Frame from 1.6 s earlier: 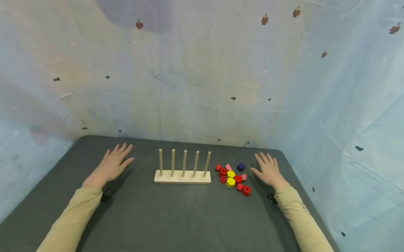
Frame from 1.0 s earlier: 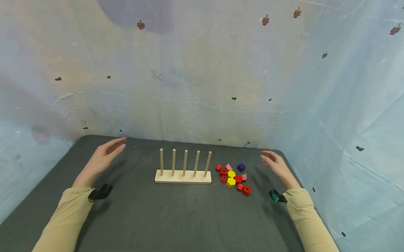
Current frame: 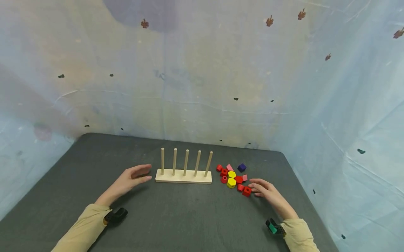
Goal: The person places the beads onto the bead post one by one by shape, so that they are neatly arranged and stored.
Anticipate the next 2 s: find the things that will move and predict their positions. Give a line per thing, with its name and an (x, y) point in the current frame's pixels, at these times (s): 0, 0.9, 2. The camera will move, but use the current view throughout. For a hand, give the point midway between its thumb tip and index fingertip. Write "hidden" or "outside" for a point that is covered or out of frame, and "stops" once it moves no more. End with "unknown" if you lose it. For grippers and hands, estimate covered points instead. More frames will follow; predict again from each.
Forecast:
red square bead: (247, 191) (248, 190) (227, 138)
left hand: (147, 172) (157, 173) (157, 173)
right hand: (250, 182) (245, 191) (224, 139)

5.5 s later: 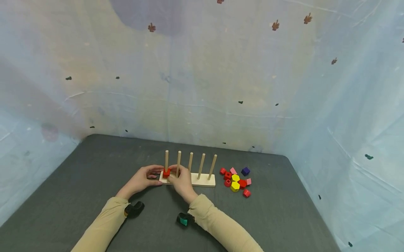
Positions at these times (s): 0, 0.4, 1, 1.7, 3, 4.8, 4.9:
red square bead: (228, 176) (228, 176) (228, 176) (228, 176) (228, 176) (230, 164) (230, 162)
right hand: (165, 174) (166, 173) (174, 175) (213, 173) (231, 173) (227, 163) (227, 161)

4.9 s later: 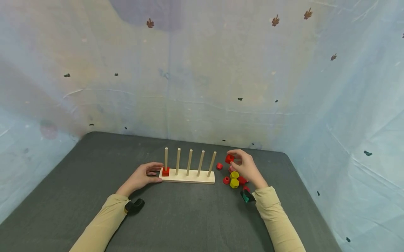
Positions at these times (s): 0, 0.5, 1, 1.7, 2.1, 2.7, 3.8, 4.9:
red square bead: (230, 159) (226, 145) (207, 136) (179, 138) (170, 143) (166, 146) (166, 163) (166, 168)
right hand: (227, 158) (222, 144) (205, 136) (175, 138) (165, 142) (162, 145) (163, 162) (173, 170)

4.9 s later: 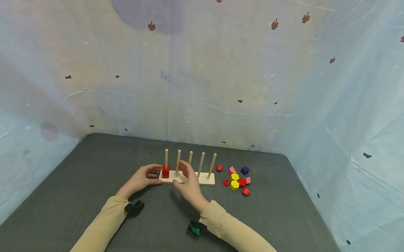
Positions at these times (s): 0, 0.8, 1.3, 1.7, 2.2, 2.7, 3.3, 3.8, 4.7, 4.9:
purple square bead: (245, 170) (245, 170) (245, 170) (245, 170) (245, 169) (246, 169) (249, 160) (241, 146) (189, 136) (178, 139)
right hand: (173, 171) (213, 169) (242, 157) (244, 160) (241, 167) (241, 171) (246, 160) (239, 146) (186, 137) (175, 140)

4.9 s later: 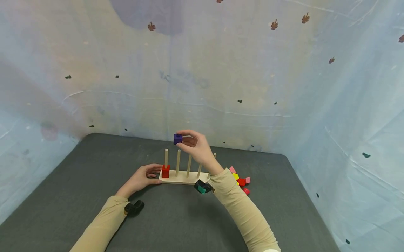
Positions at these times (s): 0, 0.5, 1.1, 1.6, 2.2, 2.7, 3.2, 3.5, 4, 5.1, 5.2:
purple square bead: (178, 139) (166, 147) (166, 154) (166, 163) stops
right hand: (175, 140) (162, 147) (163, 154) (163, 162) (165, 166) (174, 170) (194, 176) (213, 179) (234, 187) (230, 186) (230, 186)

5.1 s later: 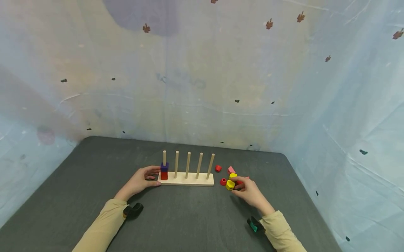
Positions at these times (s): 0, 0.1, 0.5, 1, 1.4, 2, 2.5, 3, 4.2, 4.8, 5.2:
yellow hexagonal bead: (230, 185) (230, 185) (228, 189) (228, 189) (226, 191) (228, 175) (216, 154) (191, 147) (177, 150) (177, 161) (176, 170)
right hand: (229, 186) (229, 186) (228, 188) (226, 189) (224, 191) (224, 177) (213, 156) (188, 148) (173, 150) (175, 161) (174, 170)

